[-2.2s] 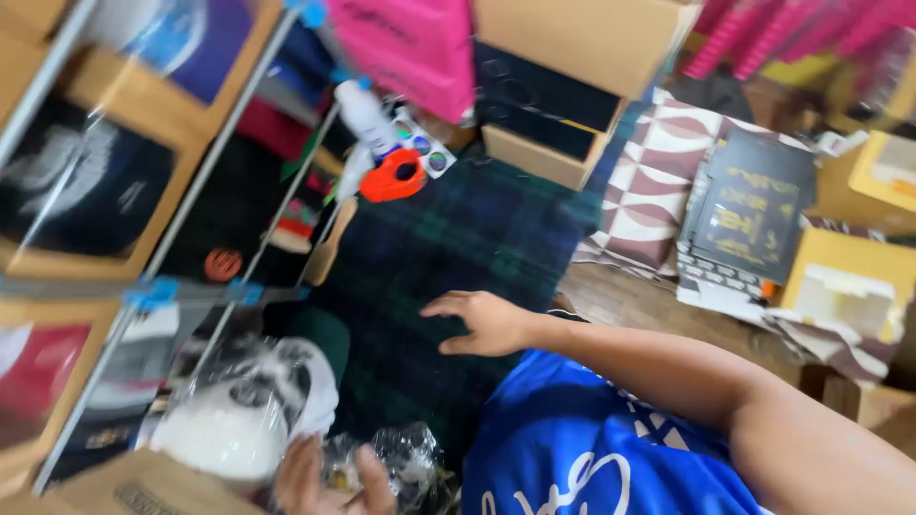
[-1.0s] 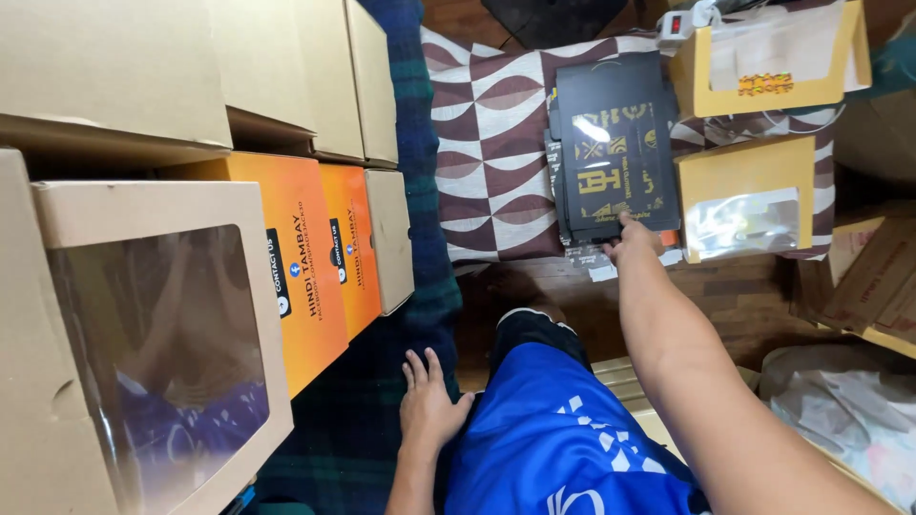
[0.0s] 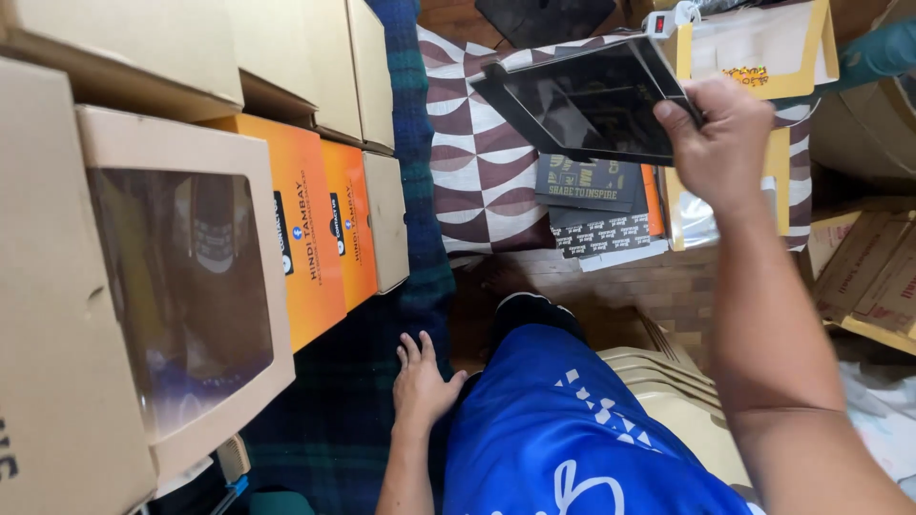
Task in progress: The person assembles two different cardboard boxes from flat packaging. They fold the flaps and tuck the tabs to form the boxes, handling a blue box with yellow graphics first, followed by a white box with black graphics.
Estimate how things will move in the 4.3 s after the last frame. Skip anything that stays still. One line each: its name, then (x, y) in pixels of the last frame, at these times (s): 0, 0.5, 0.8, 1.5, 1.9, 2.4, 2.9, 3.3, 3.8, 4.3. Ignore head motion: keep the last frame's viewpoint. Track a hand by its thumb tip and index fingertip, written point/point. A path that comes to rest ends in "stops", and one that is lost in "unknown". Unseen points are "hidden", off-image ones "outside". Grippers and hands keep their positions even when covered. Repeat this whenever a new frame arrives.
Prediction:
flat black box with gold print and window: (587, 103) (593, 140) (504, 162) (480, 166) (480, 166) hidden hidden hidden hidden hidden
flat black box bundle with round gold logo: (590, 180) (590, 180) (590, 180) (589, 126) (574, 120) (490, 154) (481, 109) stops
flat orange box in plastic wrap: (653, 200) (653, 200) (653, 200) (653, 200) (653, 200) (653, 200) (594, 173) (581, 175) (503, 179) (507, 188)
blue box with yellow and white graphics: hidden hidden hidden hidden hidden (587, 94) (587, 94) (587, 94) (587, 94) (591, 137)
left hand: (463, 373)/(420, 332) (456, 412)/(431, 370) (452, 411)/(431, 376) (450, 383)/(431, 366) (453, 380)/(431, 364) stops
right hand: (657, 100)/(677, 122) (686, 123)/(706, 148) (543, 213)/(547, 216) (589, 187)/(646, 182) (584, 182)/(620, 174) (529, 202)/(549, 187) (582, 199)/(650, 185) (600, 187)/(634, 185) (538, 188)/(549, 180) (590, 192)/(646, 184)

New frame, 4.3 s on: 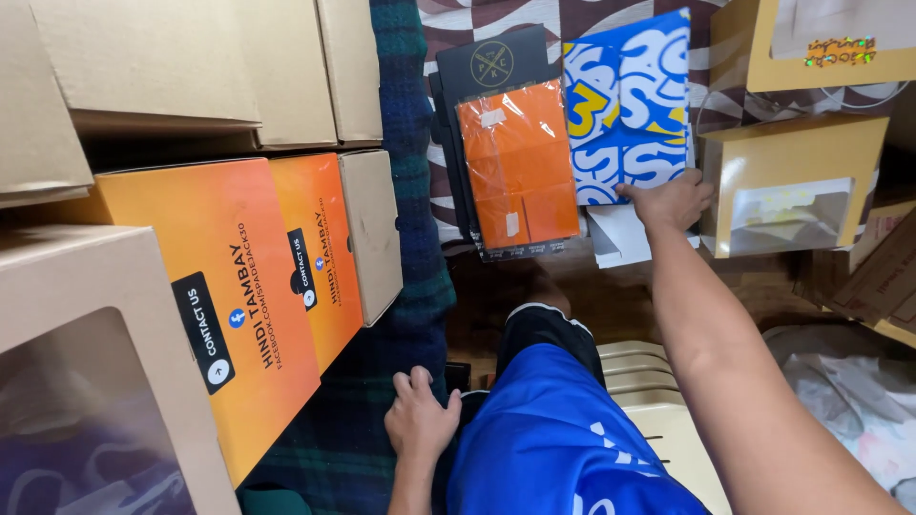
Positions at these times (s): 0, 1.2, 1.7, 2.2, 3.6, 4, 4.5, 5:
blue box with yellow and white graphics: (627, 112) (355, 508) (360, 459) (347, 489) outside (403, 440) (407, 423) (361, 483)
left hand: (456, 392)/(428, 383) outside outside/(370, 506) outside outside outside (451, 506)/(419, 482) outside
right hand: (620, 182)/(689, 174) (353, 496)/(344, 424) (386, 429)/(358, 385) (358, 439)/(362, 416) outside (410, 403)/(396, 365) (430, 401)/(412, 359) (354, 385)/(362, 365)

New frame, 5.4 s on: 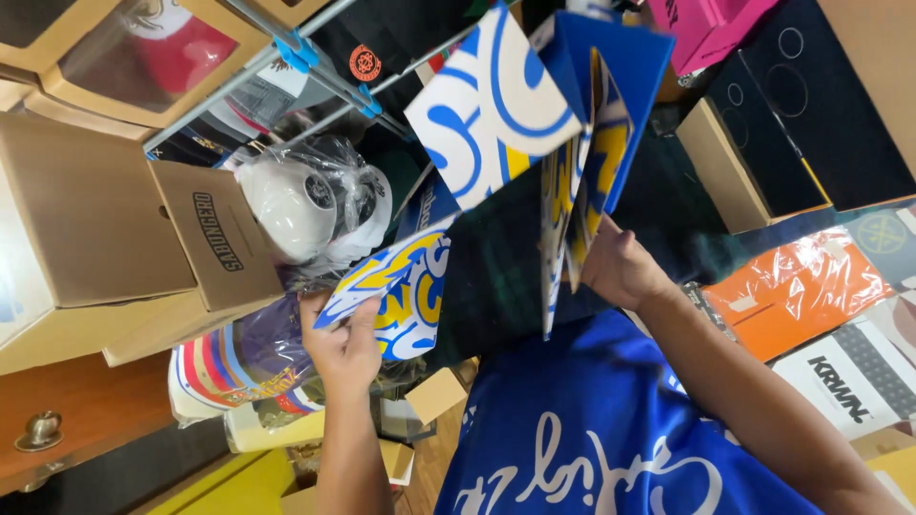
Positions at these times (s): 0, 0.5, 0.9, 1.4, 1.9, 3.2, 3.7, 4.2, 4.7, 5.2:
blue box with yellow and white graphics: (508, 172) (493, 171) (477, 217) (496, 219) (498, 185) (489, 246) (498, 252) (491, 253) (506, 255) (510, 253)
left hand: (374, 299)/(352, 303) (335, 338)/(317, 354) (335, 305)/(314, 322) (319, 245)/(315, 261) (234, 245)/(185, 244) (456, 333)/(445, 333) (439, 317)/(406, 311) (494, 297)/(444, 262) (411, 301)/(397, 263) (496, 253)/(444, 220)
right hand: (639, 232)/(575, 199) (608, 225)/(620, 211) (643, 252)/(675, 216) (634, 280)/(689, 242) (685, 248)/(665, 249) (549, 114)/(572, 103) (551, 259)/(561, 216) (526, 278)/(526, 216) (569, 238)/(587, 213) (544, 260)/(599, 207)

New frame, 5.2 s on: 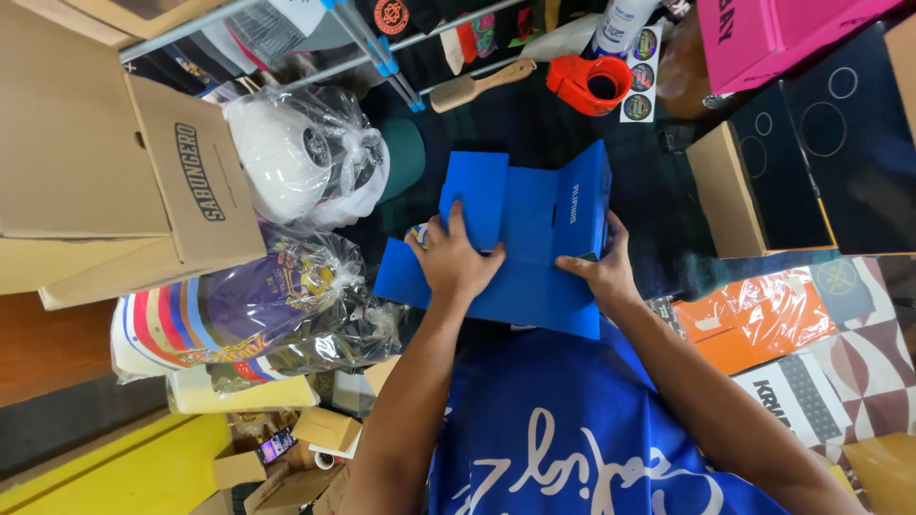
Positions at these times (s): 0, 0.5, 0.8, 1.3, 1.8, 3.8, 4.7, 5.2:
blue box with yellow and white graphics: (515, 246) (505, 244) (529, 235) (548, 210) (574, 190) (542, 206) (534, 212) (552, 206)
left hand: (500, 244)/(452, 201) (398, 208)/(390, 192) (481, 257)/(425, 196) (562, 293)/(563, 242) (515, 314)/(455, 278) (569, 89)/(539, 37) (440, 279)/(414, 275) (562, 330)/(541, 260)
right hand: (552, 258)/(610, 213) (643, 272)/(659, 227) (639, 286)/(655, 210) (553, 299)/(670, 172) (690, 222)/(718, 169) (632, 235)/(655, 220) (675, 203)/(672, 230) (701, 205)/(679, 232)

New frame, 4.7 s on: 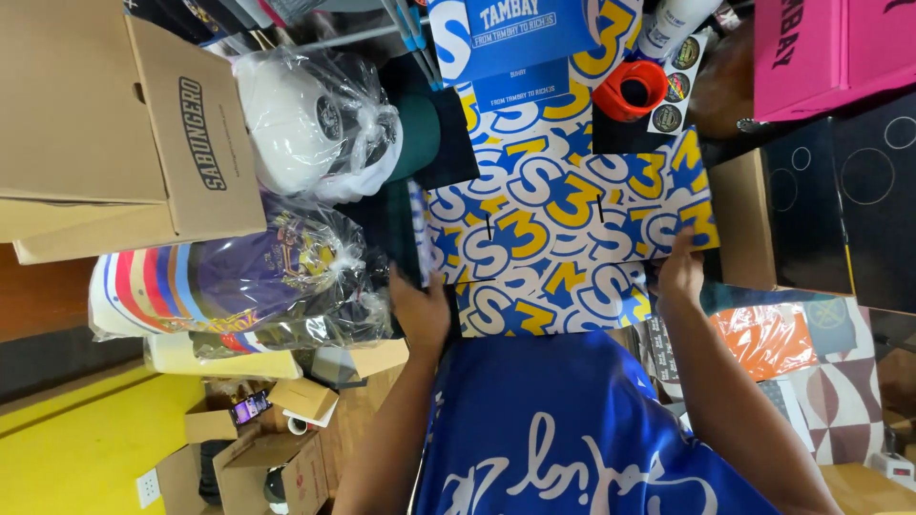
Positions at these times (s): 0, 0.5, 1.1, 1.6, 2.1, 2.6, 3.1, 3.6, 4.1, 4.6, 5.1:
blue box with yellow and white graphics: (544, 215) (563, 211) (573, 226) (565, 229) (551, 232) (546, 222) (541, 209) (555, 210) (523, 208) (540, 210) (535, 214)
left hand: (440, 273)/(412, 264) (556, 337)/(544, 264) (558, 270)/(539, 270) (549, 292)/(564, 225) (533, 309)/(550, 288) (553, 224)/(523, 179) (615, 294)/(631, 243) (608, 281)/(587, 229) (599, 267)/(584, 229) (541, 220)/(527, 185) (478, 180)/(457, 150)
right hand: (689, 226)/(678, 250) (715, 231)/(685, 253) (701, 228)/(686, 256) (667, 262)/(654, 281) (643, 247)/(657, 260) (620, 246)/(659, 253) (613, 247)/(655, 255) (666, 264)/(670, 255) (558, 308)/(582, 256) (620, 268)/(654, 245) (636, 198)/(635, 192)

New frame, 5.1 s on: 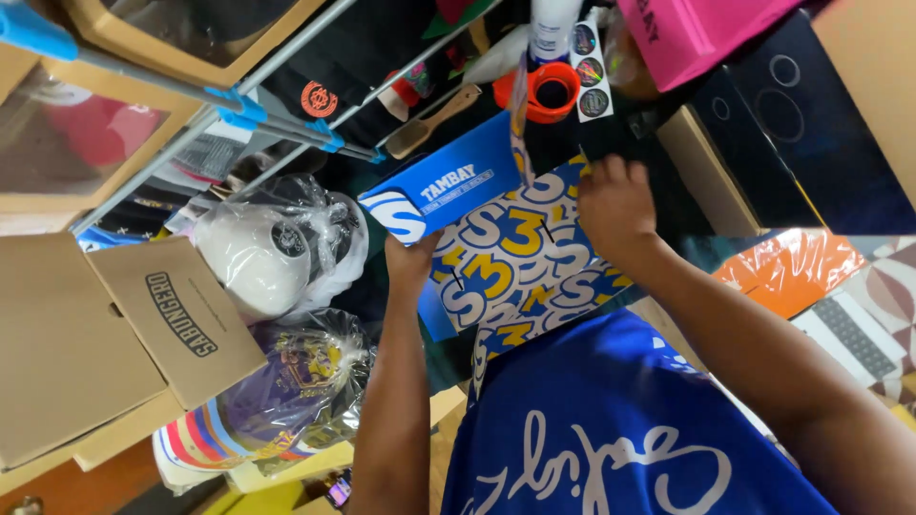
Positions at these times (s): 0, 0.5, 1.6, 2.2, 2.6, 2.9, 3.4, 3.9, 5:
blue box with yellow and white graphics: (501, 243) (515, 275) (515, 257) (526, 265) (522, 280) (528, 276) (519, 261) (509, 267) (489, 238)
left hand: (439, 232)/(410, 214) (458, 276)/(488, 252) (410, 234)/(386, 239) (432, 268)/(390, 232) (378, 271)/(383, 248) (423, 264)/(422, 236) (450, 253)/(422, 229) (446, 255)/(409, 244) (569, 295)/(533, 220)
right hand: (586, 194)/(584, 187) (514, 160)/(494, 152) (579, 177)/(590, 168) (577, 165)/(578, 164) (586, 197)/(577, 191) (588, 193)/(567, 186) (527, 246)/(532, 243) (594, 259)/(587, 232) (558, 247)/(548, 220)

